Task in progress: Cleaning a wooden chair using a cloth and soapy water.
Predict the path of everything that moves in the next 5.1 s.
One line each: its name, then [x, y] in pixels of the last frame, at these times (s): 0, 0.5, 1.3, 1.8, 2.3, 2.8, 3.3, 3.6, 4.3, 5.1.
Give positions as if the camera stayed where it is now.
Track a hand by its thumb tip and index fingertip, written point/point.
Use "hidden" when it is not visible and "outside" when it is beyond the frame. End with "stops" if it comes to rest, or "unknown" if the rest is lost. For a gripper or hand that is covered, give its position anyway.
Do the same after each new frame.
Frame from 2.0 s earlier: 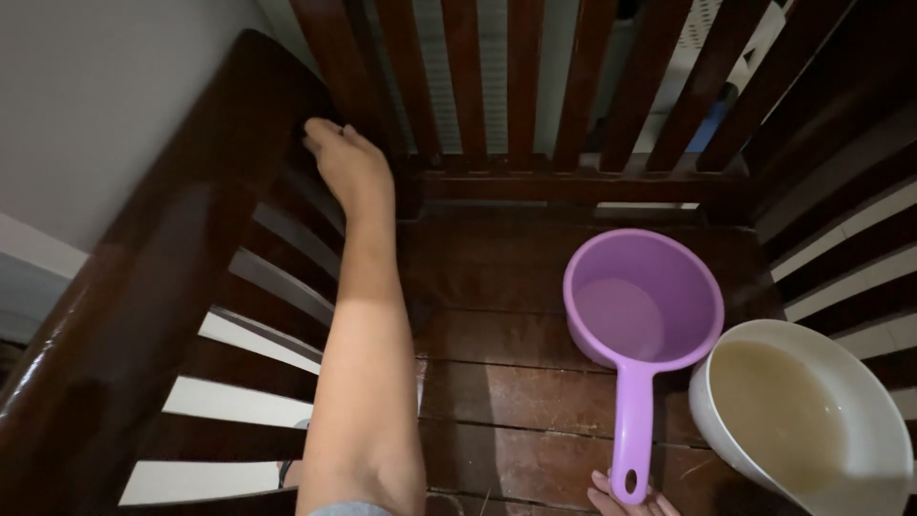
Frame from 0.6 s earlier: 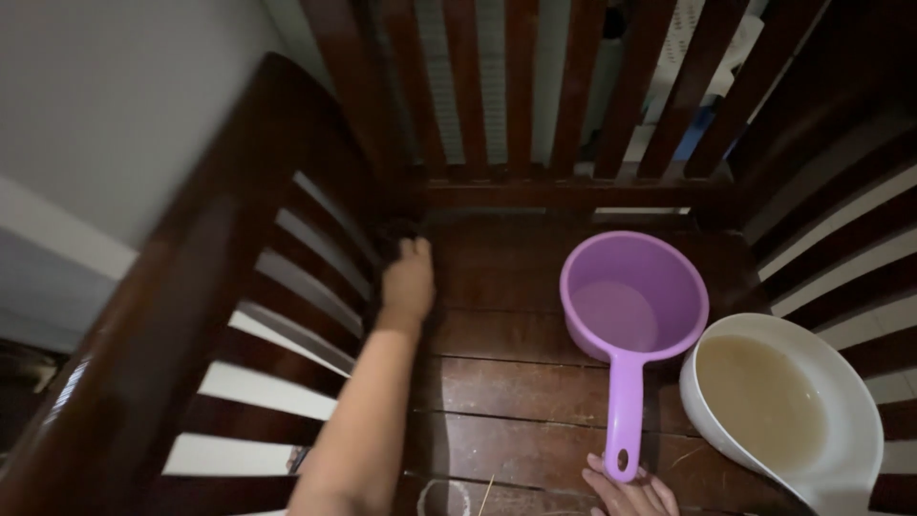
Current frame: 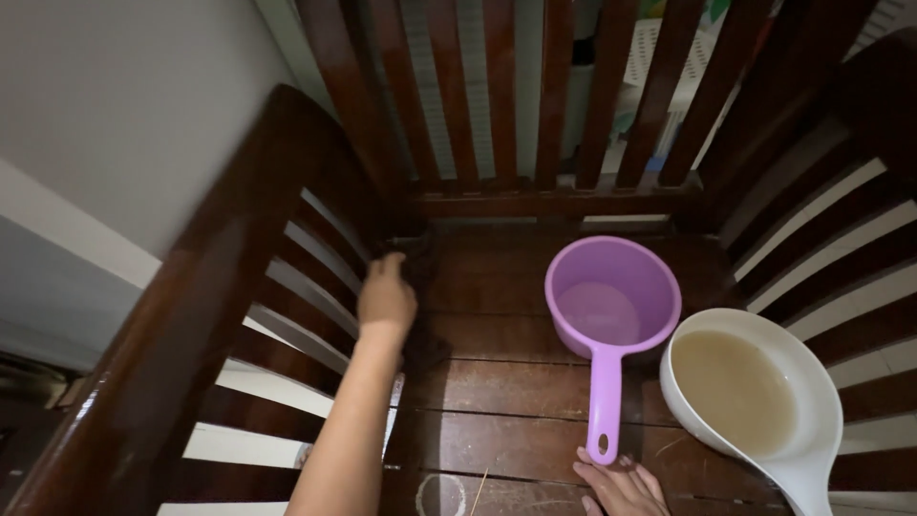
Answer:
dark brown cloth: [411, 294] [455, 234] [476, 243] [415, 269] [434, 246] [405, 310] [415, 263] [398, 241] [441, 273] [295, 273]
left hand: [400, 283]/[400, 256] [454, 241]/[454, 219] [515, 242]/[504, 221] [412, 277]/[406, 264] [452, 224]/[437, 228] [410, 312]/[393, 315] [407, 259]/[400, 250] [417, 223]/[389, 221] [457, 254]/[451, 233] [274, 258]/[267, 234]
right hand: [589, 500]/[580, 462] [594, 481]/[589, 469] [611, 501]/[595, 483] [592, 488]/[584, 458] [611, 485]/[602, 471] [592, 491]/[584, 454] [604, 464]/[600, 448] [603, 476]/[593, 461] [599, 468]/[591, 454] [597, 473]/[587, 443]

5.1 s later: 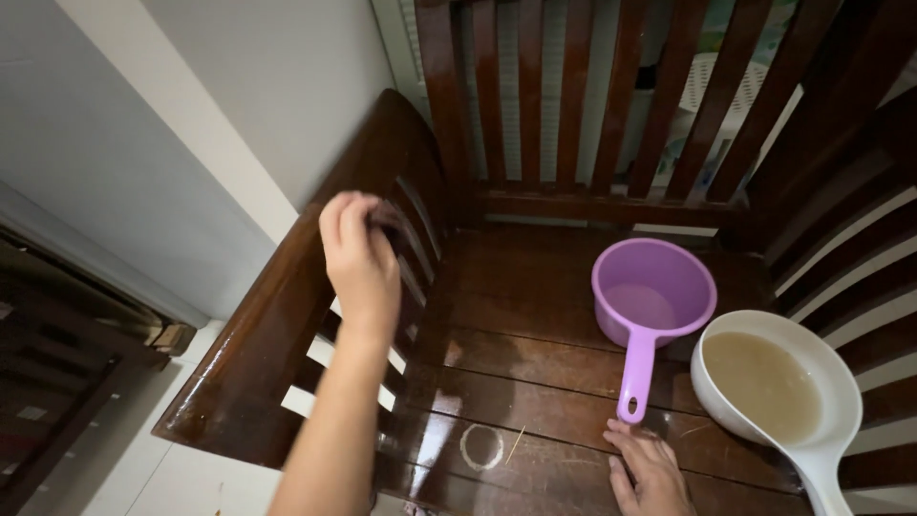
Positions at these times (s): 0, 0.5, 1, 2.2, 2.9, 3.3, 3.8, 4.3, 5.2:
dark brown cloth: [387, 236] [415, 294] [394, 273] [389, 252] [426, 264] [403, 224] [435, 229] [405, 242] [398, 353]
left hand: [372, 223]/[372, 201] [432, 328]/[449, 294] [377, 302]/[377, 291] [377, 236]/[374, 225] [431, 289]/[428, 272] [397, 222]/[397, 206] [445, 260]/[440, 238] [394, 239]/[394, 232] [349, 239]/[364, 211]
right hand: [616, 463]/[610, 435] [620, 461]/[615, 438] [616, 458]/[609, 436] [609, 469]/[602, 441] [594, 470]/[588, 428] [487, 388]/[483, 337] [468, 353]/[472, 315] [470, 342]/[481, 304] [397, 369]/[402, 338]

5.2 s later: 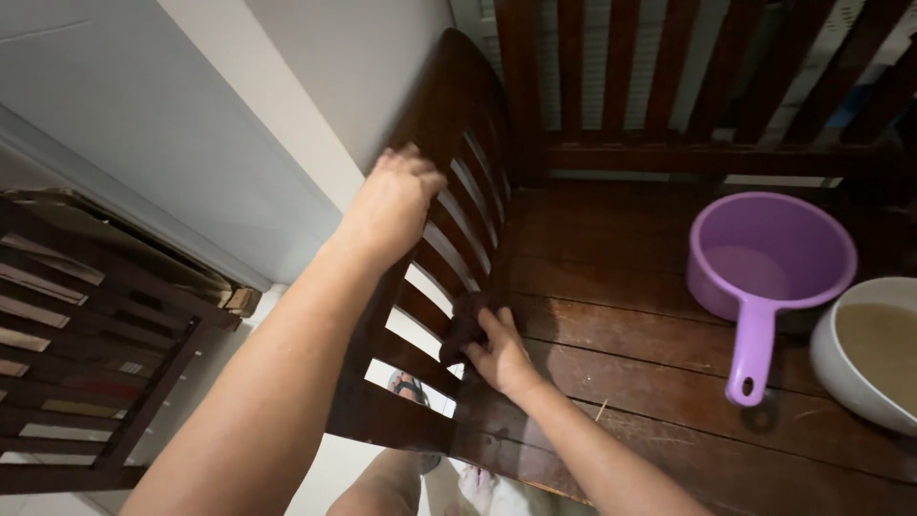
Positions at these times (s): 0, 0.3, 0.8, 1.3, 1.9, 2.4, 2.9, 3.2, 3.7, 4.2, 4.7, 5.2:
dark brown cloth: [467, 327] [432, 263] [472, 352] [439, 398] [368, 434] [435, 374] [476, 293] [444, 258] [400, 332] [467, 147] [388, 307] [466, 158]
left hand: [423, 205]/[439, 174] [417, 198]/[443, 181] [414, 194]/[443, 186] [424, 203]/[441, 191] [410, 190]/[428, 184] [411, 178]/[433, 164] [417, 178]/[435, 172] [406, 161]/[424, 137] [399, 162]/[418, 150] [394, 157]/[405, 127] [375, 136]/[396, 115] [407, 128]/[415, 87]
right hand: [466, 343]/[471, 312] [415, 324]/[416, 279] [483, 385]/[481, 354] [448, 437]/[461, 403] [371, 478]/[369, 454] [435, 405]/[417, 361] [474, 303]/[468, 290] [455, 254]/[437, 251] [396, 356]/[393, 317] [474, 132]/[466, 124] [382, 310]/[400, 252] [443, 175]/[457, 143]

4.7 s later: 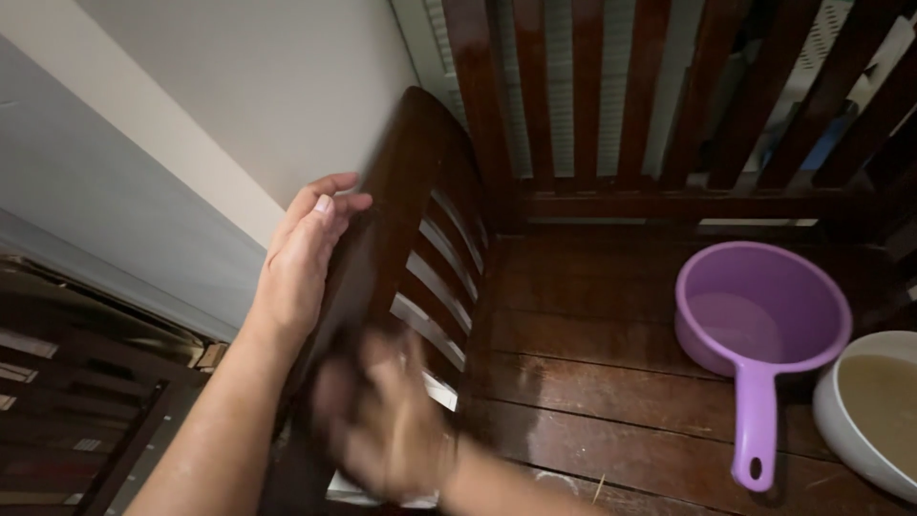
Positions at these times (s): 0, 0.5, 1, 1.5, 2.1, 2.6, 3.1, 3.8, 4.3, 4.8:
dark brown cloth: [355, 384] [435, 209] [390, 469] [451, 413] [478, 361] [441, 217] [490, 220] [491, 470] outside hidden
purple plastic water dipper: [759, 321] [759, 321] [759, 321] [759, 321] [759, 321] [759, 321] [759, 321] [759, 321] [759, 321] [790, 335]
left hand: [325, 206]/[349, 179] [351, 204]/[359, 157] [387, 236]/[396, 201] [364, 207]/[377, 184] [362, 191]/[368, 178] [322, 190]/[348, 187] [334, 191]/[354, 191] [350, 193]/[363, 191] [612, 475]/[603, 410] [750, 387]/[756, 400]
right hand: [348, 390]/[367, 320] [411, 229]/[425, 193] outside/[381, 497] [456, 439]/[464, 430] [460, 402]/[474, 392] [431, 242]/[440, 225] [481, 244]/[486, 232] outside/[452, 488] outside outside

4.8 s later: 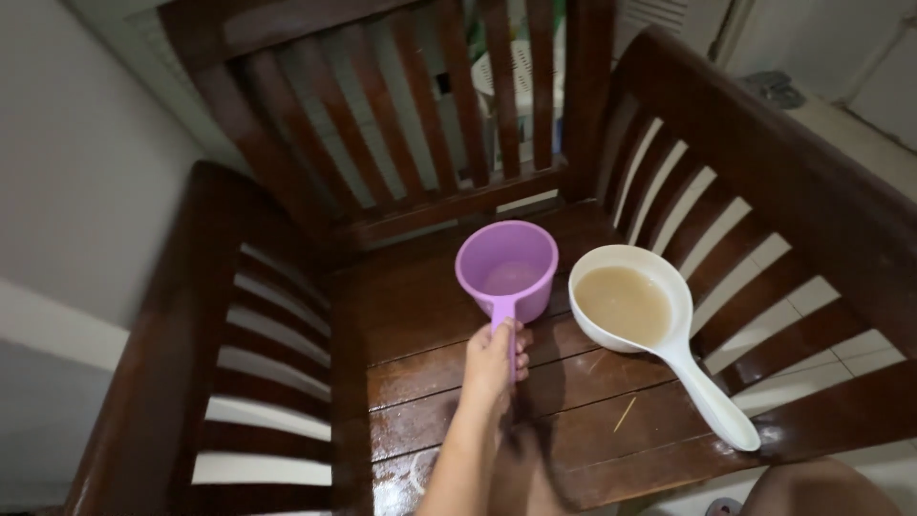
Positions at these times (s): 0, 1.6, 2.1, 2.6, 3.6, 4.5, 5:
dark brown cloth: hidden [354, 61] [434, 187] [398, 71] [492, 154] [474, 219] [423, 73]
purple plastic water dipper: [506, 275] [325, 365] stops
right hand: [513, 511]/[509, 487] [365, 59]/[353, 9] [435, 204]/[428, 167] [394, 37]/[410, 32] [486, 166]/[486, 139] [464, 208]/[472, 197] [398, 22]/[423, 24]

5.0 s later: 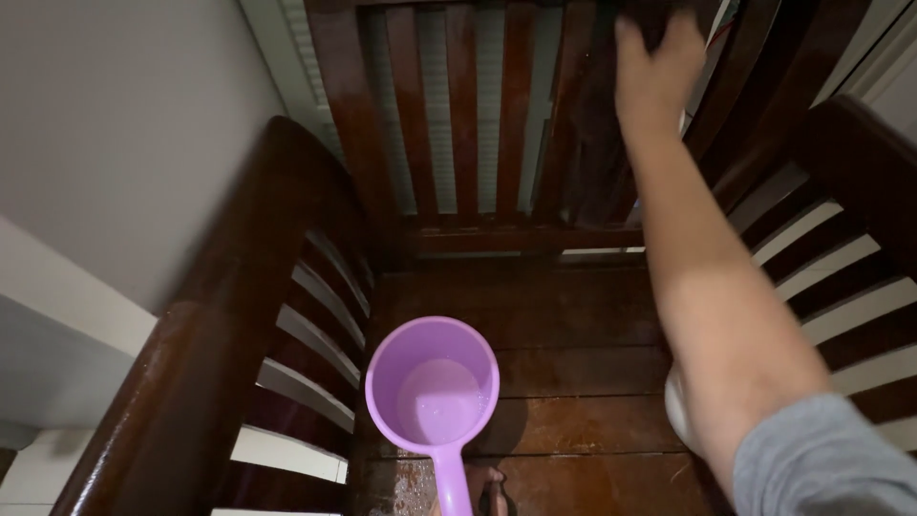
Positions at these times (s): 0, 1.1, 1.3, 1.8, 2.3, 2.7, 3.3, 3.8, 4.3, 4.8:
dark brown cloth: [616, 93] [567, 221] [568, 246] [599, 235] [591, 239] [586, 247] [567, 251] [589, 245] [679, 79] [635, 210]
right hand: [619, 32]/[640, 41] [555, 242]/[573, 212] [547, 242]/[570, 210] [608, 244]/[607, 222] [581, 242]/[602, 197] [599, 240]/[608, 220] [547, 242]/[569, 193] [614, 248]/[598, 223] [693, 36]/[708, 12] [615, 215]/[666, 188]

